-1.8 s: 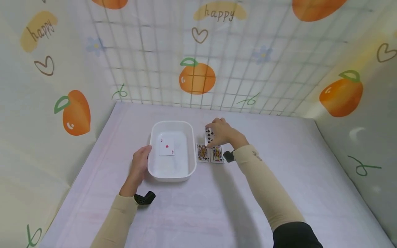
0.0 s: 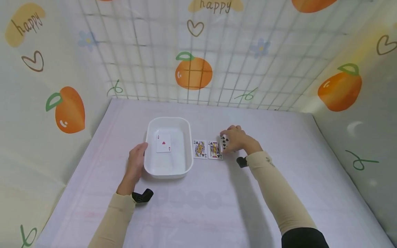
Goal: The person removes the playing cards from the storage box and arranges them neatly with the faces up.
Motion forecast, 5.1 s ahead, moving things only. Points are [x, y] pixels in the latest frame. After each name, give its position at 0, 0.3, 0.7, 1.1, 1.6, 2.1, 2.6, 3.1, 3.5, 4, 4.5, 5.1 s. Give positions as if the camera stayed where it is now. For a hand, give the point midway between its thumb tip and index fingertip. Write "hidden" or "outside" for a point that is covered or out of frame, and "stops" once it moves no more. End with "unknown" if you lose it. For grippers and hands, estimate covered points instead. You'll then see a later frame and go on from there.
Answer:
ten of spades card: [225, 143] [226, 145] [227, 147] [228, 148] stops
right hand: [233, 142] [235, 145] [236, 147] [236, 148] [236, 149] [236, 145] [230, 136] [221, 130] [210, 126] [196, 125] [182, 127] [174, 131]

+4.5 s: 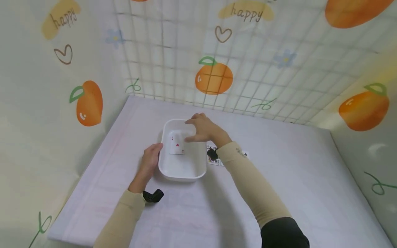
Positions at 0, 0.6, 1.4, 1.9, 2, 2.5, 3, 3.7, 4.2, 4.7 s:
ace of hearts card: [177, 145] [177, 145] [177, 145] [176, 143] [175, 143] [176, 143] [176, 143] [180, 141] [187, 139] [197, 137]
right hand: [199, 131] [190, 134] [185, 139] [184, 140] [184, 141] [185, 142] [184, 143] [187, 140] [195, 138] [204, 135]

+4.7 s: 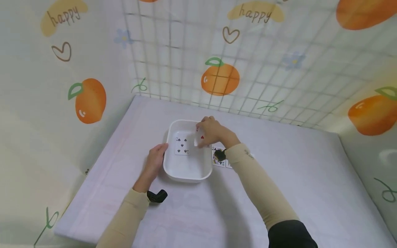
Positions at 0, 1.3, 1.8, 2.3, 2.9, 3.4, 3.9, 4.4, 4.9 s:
ace of hearts card: [202, 138] [236, 142] [248, 146] [256, 151] [263, 157] [264, 160] [264, 162] stops
right hand: [209, 136] [243, 142] [255, 145] [263, 150] [270, 156] [272, 160] [271, 162] [271, 163] [272, 160]

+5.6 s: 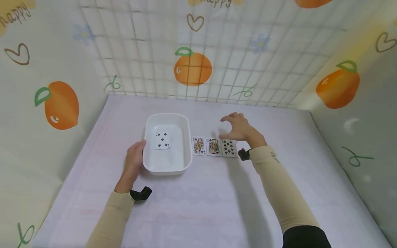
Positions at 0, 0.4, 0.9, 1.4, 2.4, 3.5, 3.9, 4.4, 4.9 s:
right hand: [232, 128] [220, 125] [211, 125] [203, 124] [182, 126] [170, 134] [169, 137] stops

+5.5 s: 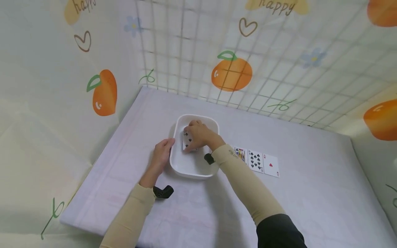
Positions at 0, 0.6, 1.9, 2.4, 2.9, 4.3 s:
five of spades card: [188, 139] [194, 136] [221, 137] [235, 139] [248, 144] [295, 158]
right hand: [197, 140] [203, 136] [229, 137] [241, 140] [253, 145] [296, 157]

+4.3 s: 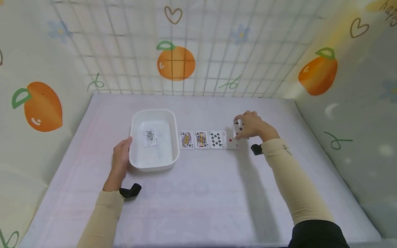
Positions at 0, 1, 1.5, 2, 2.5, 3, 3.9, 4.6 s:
five of spades card: [239, 128] [245, 137] [242, 138] [242, 138] [241, 138] [241, 138] [241, 138] hidden
right hand: [246, 129] [253, 137] [250, 138] [249, 139] [250, 135] [241, 125] [220, 121] [201, 118]

